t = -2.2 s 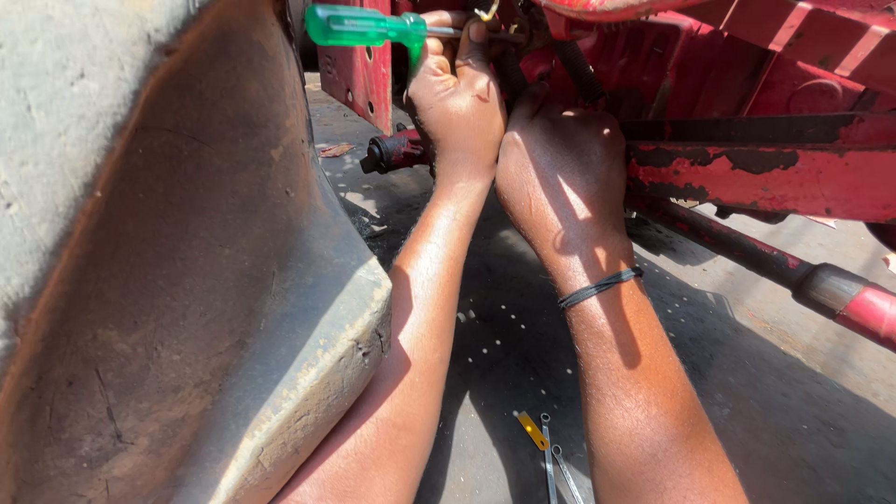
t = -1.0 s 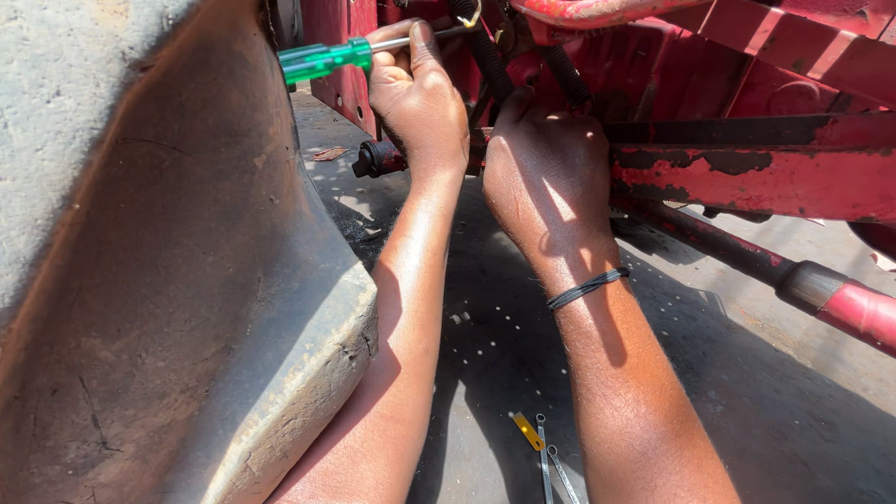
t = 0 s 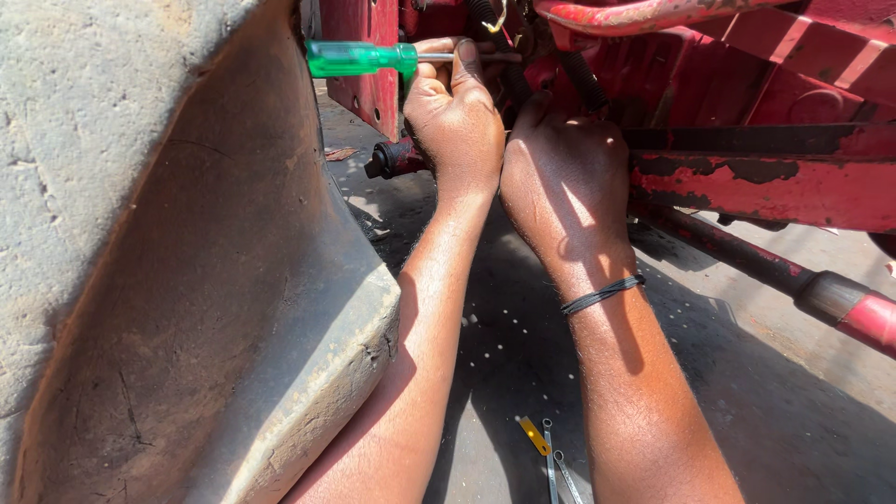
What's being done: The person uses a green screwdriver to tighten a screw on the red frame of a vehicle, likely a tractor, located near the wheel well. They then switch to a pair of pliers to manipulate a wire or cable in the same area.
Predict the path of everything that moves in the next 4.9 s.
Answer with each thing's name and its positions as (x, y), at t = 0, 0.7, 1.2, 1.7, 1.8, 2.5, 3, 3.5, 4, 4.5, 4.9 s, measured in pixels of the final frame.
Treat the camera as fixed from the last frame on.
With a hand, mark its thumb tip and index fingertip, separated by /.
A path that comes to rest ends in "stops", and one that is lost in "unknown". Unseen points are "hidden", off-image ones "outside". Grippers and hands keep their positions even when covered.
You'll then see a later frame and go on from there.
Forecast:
green-handled screwdriver: (409, 57) (413, 55) (413, 50) (412, 50) (408, 48) (419, 53) (436, 36) (412, 52) (408, 61) (426, 49) (420, 47)
left hand: (465, 43)/(467, 48) (465, 48)/(469, 50) (467, 40)/(469, 43) (465, 34)/(465, 33) (463, 35)/(465, 35) (470, 40)/(468, 40) (480, 36)/(478, 29) (469, 34)/(466, 34) (466, 37)/(466, 39) (473, 34)/(473, 31) (474, 40)/(474, 35)

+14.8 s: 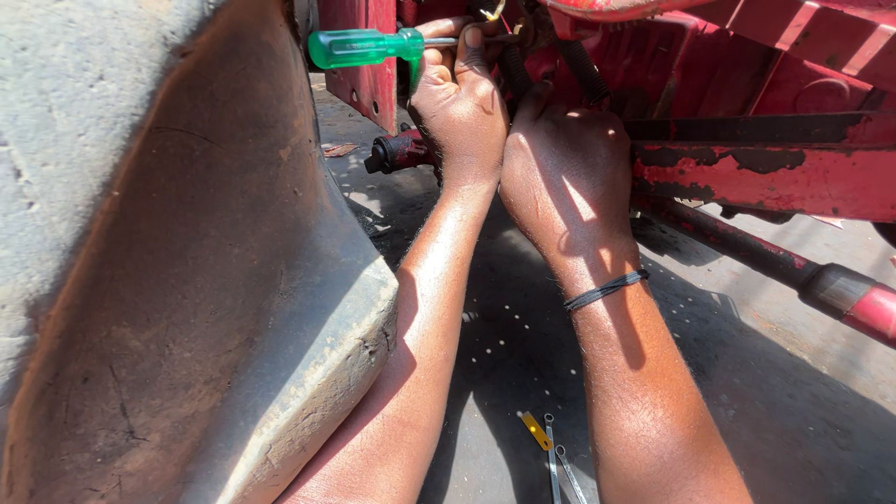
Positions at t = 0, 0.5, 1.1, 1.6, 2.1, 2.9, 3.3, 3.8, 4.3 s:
left hand: (472, 31)/(472, 27) (470, 32)/(469, 28) (467, 29)/(465, 27) (466, 23)/(462, 38) (470, 20)/(467, 30) (478, 31)/(475, 31) (466, 22)/(455, 12) (467, 22)/(463, 16) (474, 34)/(470, 27)

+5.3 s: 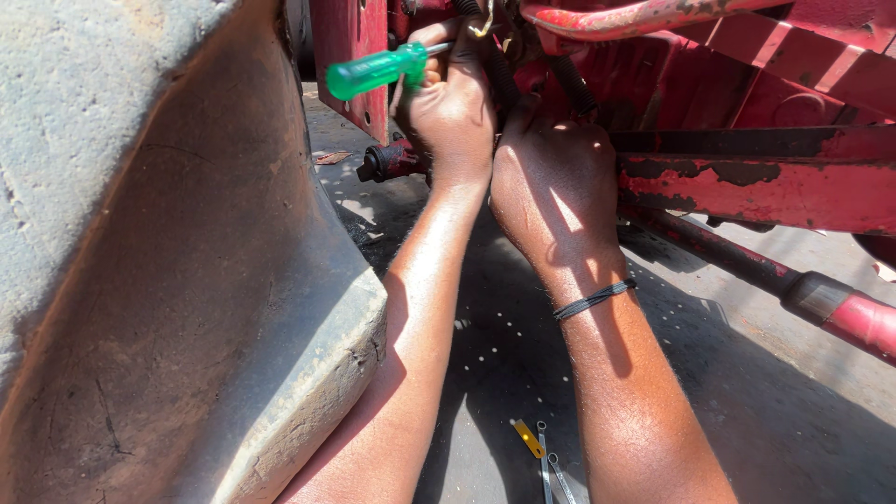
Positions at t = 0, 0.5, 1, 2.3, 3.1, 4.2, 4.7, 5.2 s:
green-handled screwdriver: (417, 56) (404, 54) (399, 60) (404, 58) (410, 78) (534, 199) (566, 172) (560, 192)
left hand: (467, 30)/(466, 23) (464, 29)/(467, 28) (459, 30)/(461, 36) (463, 40)/(465, 40) (466, 49)/(472, 58) (522, 159)/(520, 119) (495, 47)/(508, 72) (499, 75)/(517, 82)
right hand: (516, 146)/(534, 114) (518, 141)/(534, 115) (517, 147)/(536, 108) (512, 137)/(535, 110) (512, 149)/(533, 113) (509, 246)/(512, 201) (568, 215)/(576, 199) (564, 211)/(567, 184)

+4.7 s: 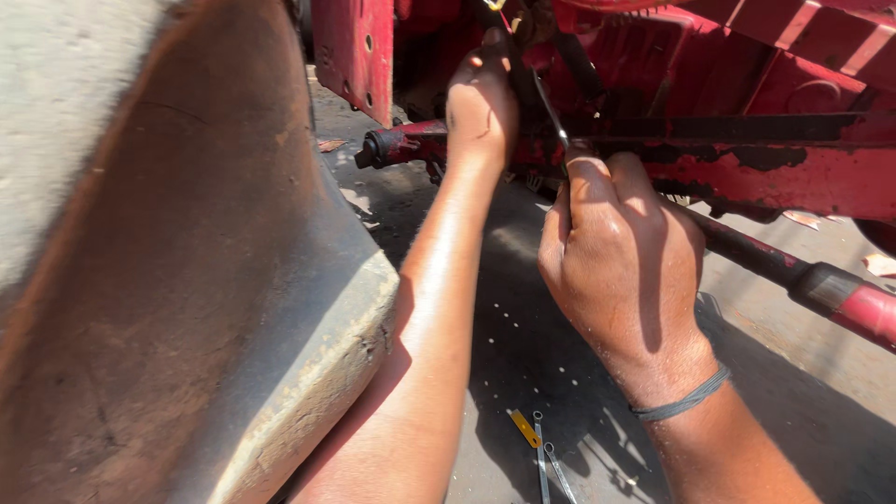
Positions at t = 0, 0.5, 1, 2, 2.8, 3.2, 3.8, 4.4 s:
green-handled screwdriver: (573, 158) (566, 179) (549, 145) (549, 135) (536, 121) (530, 105) (542, 148) (531, 105)
left hand: (499, 29)/(511, 57) (503, 59)/(521, 66) (496, 60)/(516, 66) (489, 41)/(516, 52) (478, 27)/(508, 36) (481, 29)/(507, 34) (477, 22)/(514, 34) (484, 21)/(515, 32)
right hand: (573, 203)/(582, 187) (569, 199)/(573, 172) (546, 170)/(550, 147) (548, 154)/(559, 155) (532, 162)/(534, 124) (519, 139)/(526, 131) (537, 171)/(537, 129) (520, 130)/(530, 121)

